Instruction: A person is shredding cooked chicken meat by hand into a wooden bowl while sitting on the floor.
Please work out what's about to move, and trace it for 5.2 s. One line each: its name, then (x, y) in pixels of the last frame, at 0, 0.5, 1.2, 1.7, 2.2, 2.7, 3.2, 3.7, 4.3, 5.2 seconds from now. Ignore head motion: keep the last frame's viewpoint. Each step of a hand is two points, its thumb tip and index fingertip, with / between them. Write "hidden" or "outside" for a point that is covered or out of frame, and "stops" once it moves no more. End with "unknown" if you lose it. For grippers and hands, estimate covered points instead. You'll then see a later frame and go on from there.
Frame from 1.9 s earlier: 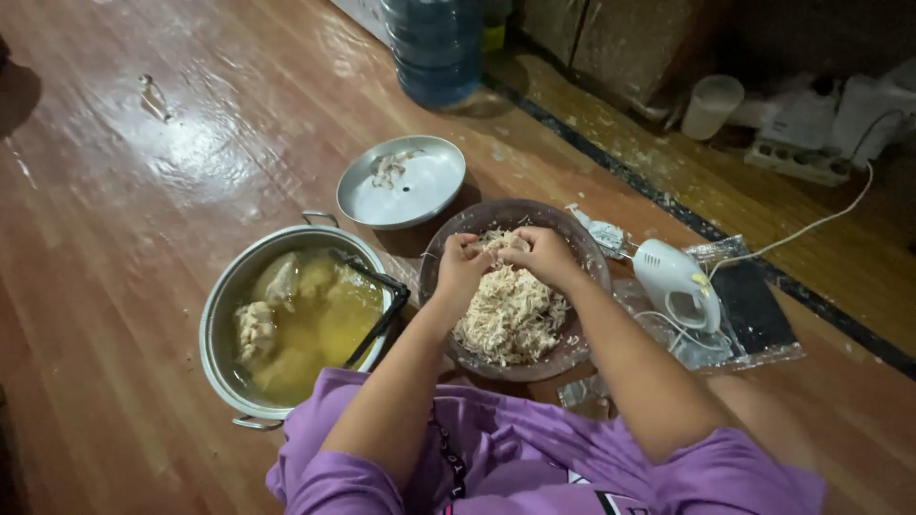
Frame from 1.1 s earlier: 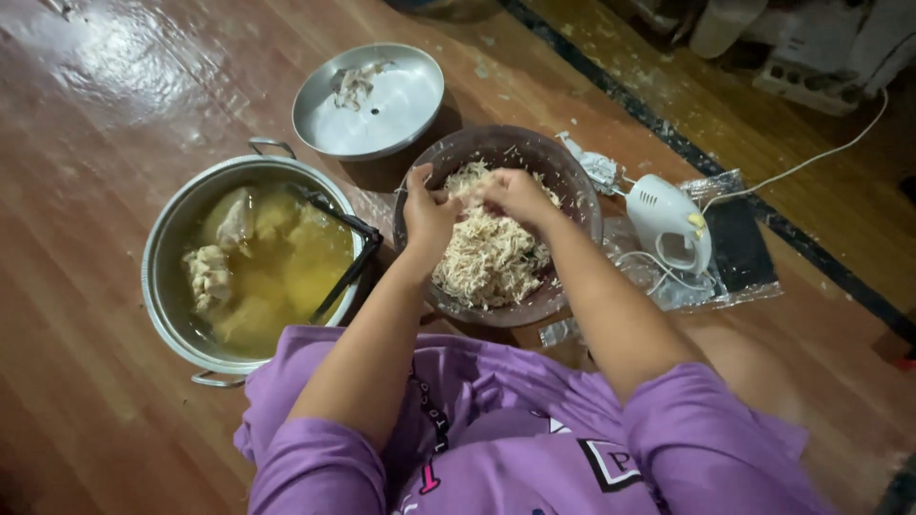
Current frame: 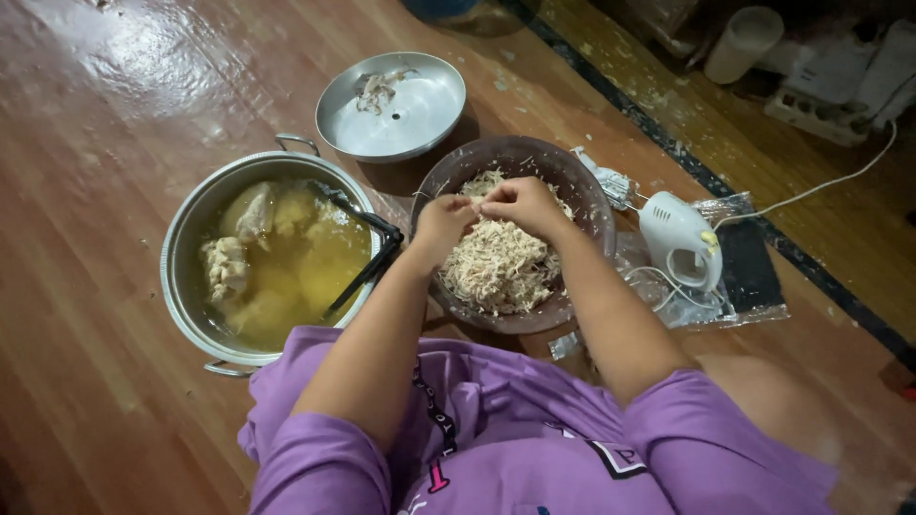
shredded chicken: (498, 255) (499, 260) (500, 237) (497, 248) (513, 224) (501, 242) stops
left hand: (474, 208)/(465, 205) (467, 207)/(466, 207) (466, 212)/(461, 204) (469, 212)/(468, 205) (471, 209)/(467, 204) (468, 205)/(469, 205) (467, 208)/(468, 205) (461, 214)/(459, 209) (464, 198)/(460, 190) (450, 225)/(456, 213)
right hand: (481, 216)/(486, 211) (476, 215)/(478, 209) (520, 230)/(530, 230) (531, 211)/(529, 205) (478, 286)/(459, 274) (518, 213)/(521, 195) (528, 203)/(526, 197) (518, 204)/(518, 200) (495, 189)/(490, 179) (515, 219)/(514, 215)

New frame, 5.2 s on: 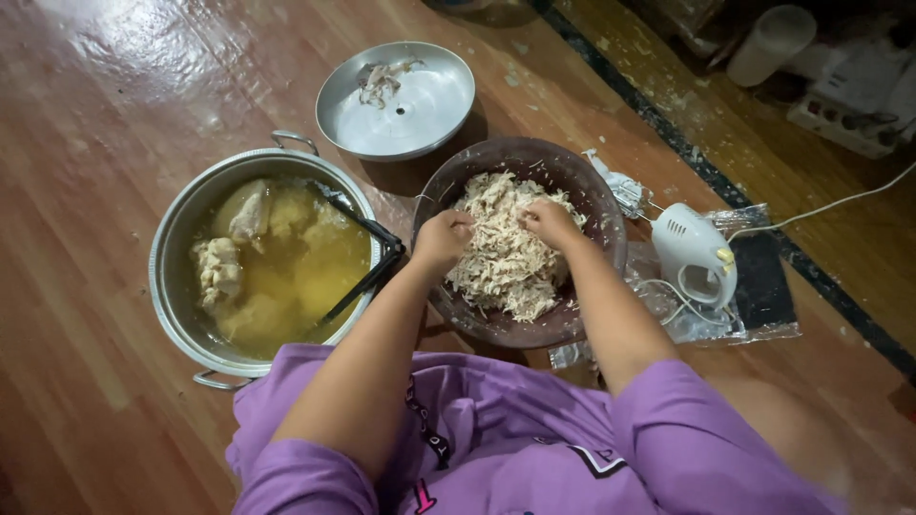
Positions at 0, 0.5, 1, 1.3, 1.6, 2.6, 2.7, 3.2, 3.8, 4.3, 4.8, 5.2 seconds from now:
shredded chicken: (507, 246) (512, 256) (512, 258) (503, 251) (489, 234) (516, 264) (520, 266) (525, 263) (527, 263) (527, 261) (515, 238) (520, 236)
left hand: (462, 232)/(468, 219) (482, 208)/(482, 204) (471, 207)/(474, 201) (460, 213)/(460, 209) (457, 232)/(467, 231) (504, 221)/(498, 211) (500, 215)/(497, 209) (500, 209)/(500, 212) (502, 216)/(489, 202) (500, 221)/(470, 190) (479, 228)/(480, 219) (473, 226)/(471, 217)
right hand: (527, 224)/(525, 219) (499, 212)/(492, 198) (504, 207)/(504, 199) (473, 174)/(472, 167) (452, 109)/(452, 93) (523, 218)/(523, 208) (528, 215)/(526, 204) (534, 198)/(533, 201) (519, 213)/(515, 206) (538, 210)/(524, 199) (537, 228)/(533, 221) (534, 253)/(542, 249)

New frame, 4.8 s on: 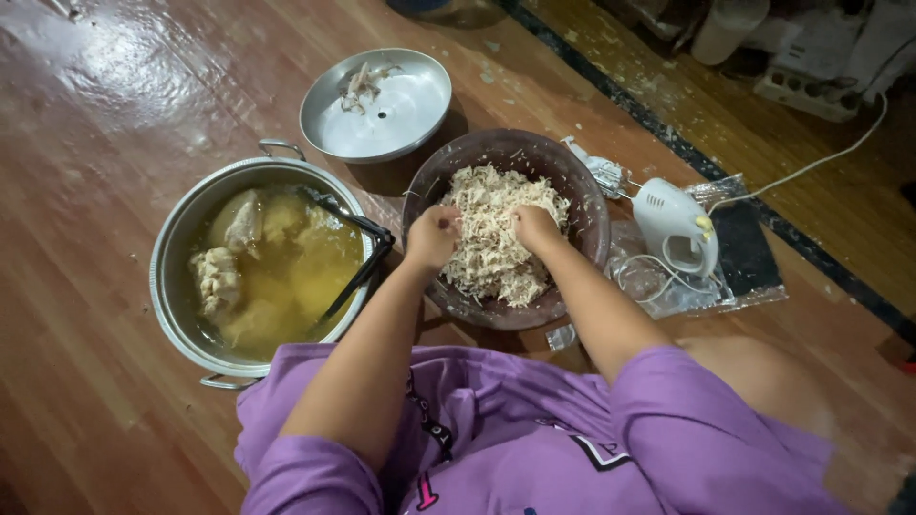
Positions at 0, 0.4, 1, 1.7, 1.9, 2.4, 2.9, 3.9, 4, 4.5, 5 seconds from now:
shredded chicken: (498, 235) (502, 232) (501, 238) (508, 234) (508, 230) (512, 228) (507, 230) (502, 254) stops
left hand: (458, 227)/(459, 218) (453, 226)/(450, 217) (457, 232)/(455, 223) (461, 234)/(459, 228) (461, 234)/(461, 225) (455, 240)/(454, 234) (456, 236)/(456, 229) (473, 224)/(456, 201) (467, 223)/(461, 213) (466, 213)/(456, 195) (464, 206)/(469, 202)
right hand: (518, 223)/(514, 216) (517, 248)/(526, 243) (528, 213)/(529, 207) (506, 294)/(508, 280) (534, 276)/(525, 272) (506, 285)/(497, 257) (495, 276)/(496, 246) (481, 219)/(480, 204) (485, 213)/(480, 201) (479, 216)/(476, 200) (495, 187)/(495, 181)

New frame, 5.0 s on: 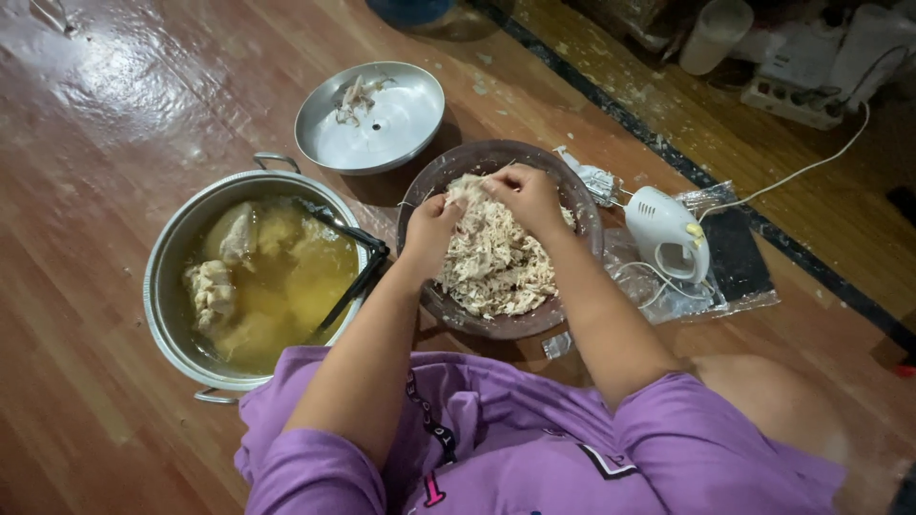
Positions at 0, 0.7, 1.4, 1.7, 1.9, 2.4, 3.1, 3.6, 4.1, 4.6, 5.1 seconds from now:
left hand: (459, 206)/(464, 203) (466, 209)/(470, 209) (462, 212)/(457, 205) (465, 215)/(453, 201) (461, 215)/(460, 206) (461, 207)/(450, 204) (435, 212)/(445, 209) (444, 224)/(443, 213) (457, 214)/(456, 209) (455, 215)/(459, 211) (457, 215)/(450, 201)
right hand: (489, 188)/(489, 182) (481, 195)/(485, 193) (471, 206)/(469, 196) (489, 204)/(480, 186) (484, 207)/(482, 206) (492, 201)/(491, 191) (486, 263)/(482, 254) (483, 239)/(483, 229) (471, 208)/(471, 206) (477, 199)/(477, 198) (476, 208)/(470, 205)

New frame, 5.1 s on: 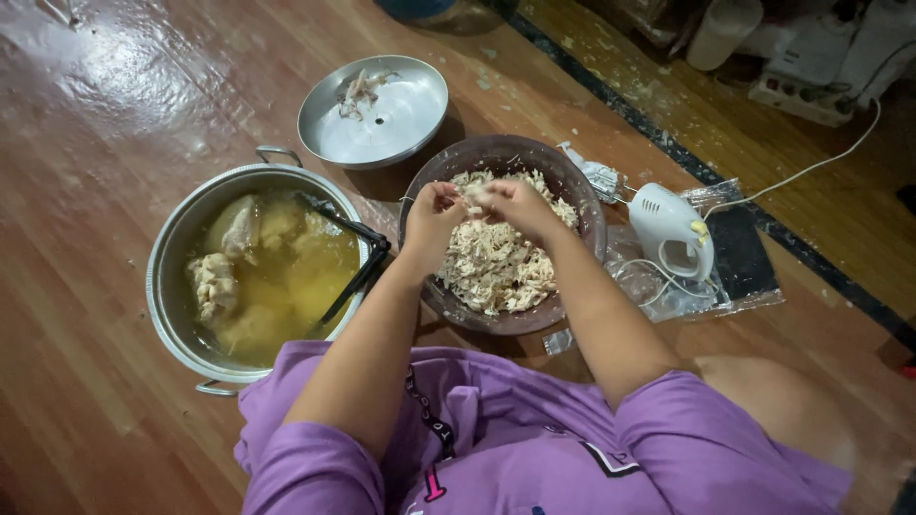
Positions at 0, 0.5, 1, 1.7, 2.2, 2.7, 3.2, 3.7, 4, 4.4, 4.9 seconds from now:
shredded chicken: (497, 252) (499, 235) (498, 230) (516, 268) (516, 267) (506, 252) (500, 236) (493, 231) (490, 233) (486, 246) (488, 250)
left hand: (461, 207)/(454, 192) (451, 220)/(452, 208) (455, 214)/(454, 208) (497, 200)/(495, 196) (485, 195)/(470, 188) (487, 199)/(471, 182) (455, 183)/(455, 173) (449, 181)/(448, 176) (452, 190)/(451, 187) (462, 196)/(457, 185) (464, 196)/(461, 195)
right hand: (481, 199)/(474, 197) (502, 238)/(504, 229) (501, 257)/(494, 243) (514, 207)/(510, 192) (518, 188)/(518, 176) (485, 191)/(484, 176) (499, 163)/(490, 152) (485, 167)/(478, 171) (484, 170)/(493, 175) (467, 191)/(465, 194) (467, 199)/(464, 182)

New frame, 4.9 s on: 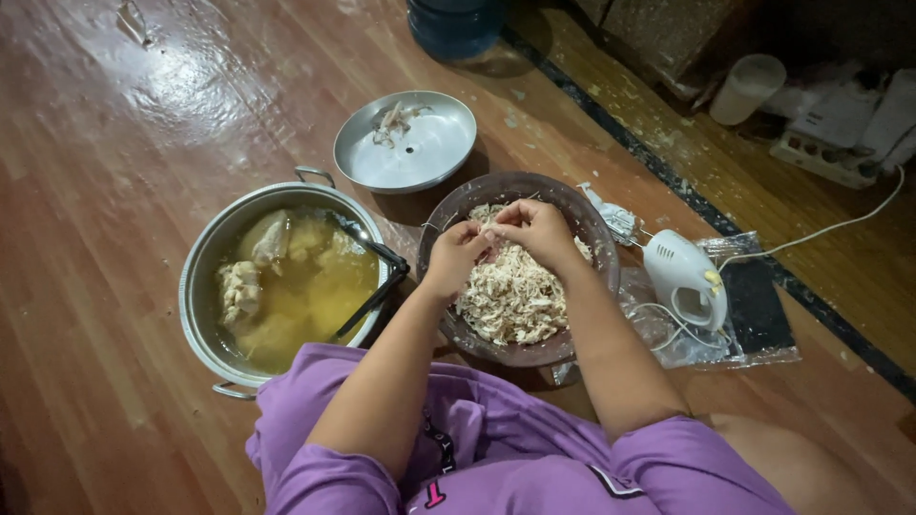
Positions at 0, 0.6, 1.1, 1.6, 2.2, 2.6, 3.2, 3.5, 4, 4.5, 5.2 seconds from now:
left hand: (493, 233)/(490, 232) (484, 225)/(489, 237) (500, 244)/(495, 230) (494, 243)/(491, 232) (486, 237)/(488, 237) (477, 249)/(475, 244) (483, 255)/(479, 248) (486, 260)/(478, 256) (482, 254)/(479, 250) (483, 256)/(477, 254) (491, 246)/(486, 237)
right hand: (496, 235)/(494, 219) (496, 241)/(495, 230) (522, 233)/(511, 201) (494, 232)/(501, 229) (497, 238)/(498, 232) (525, 293)/(525, 278) (521, 292)/(520, 273) (517, 249)/(525, 235) (537, 300)/(534, 287) (543, 303)/(547, 301) (506, 242)/(504, 232)

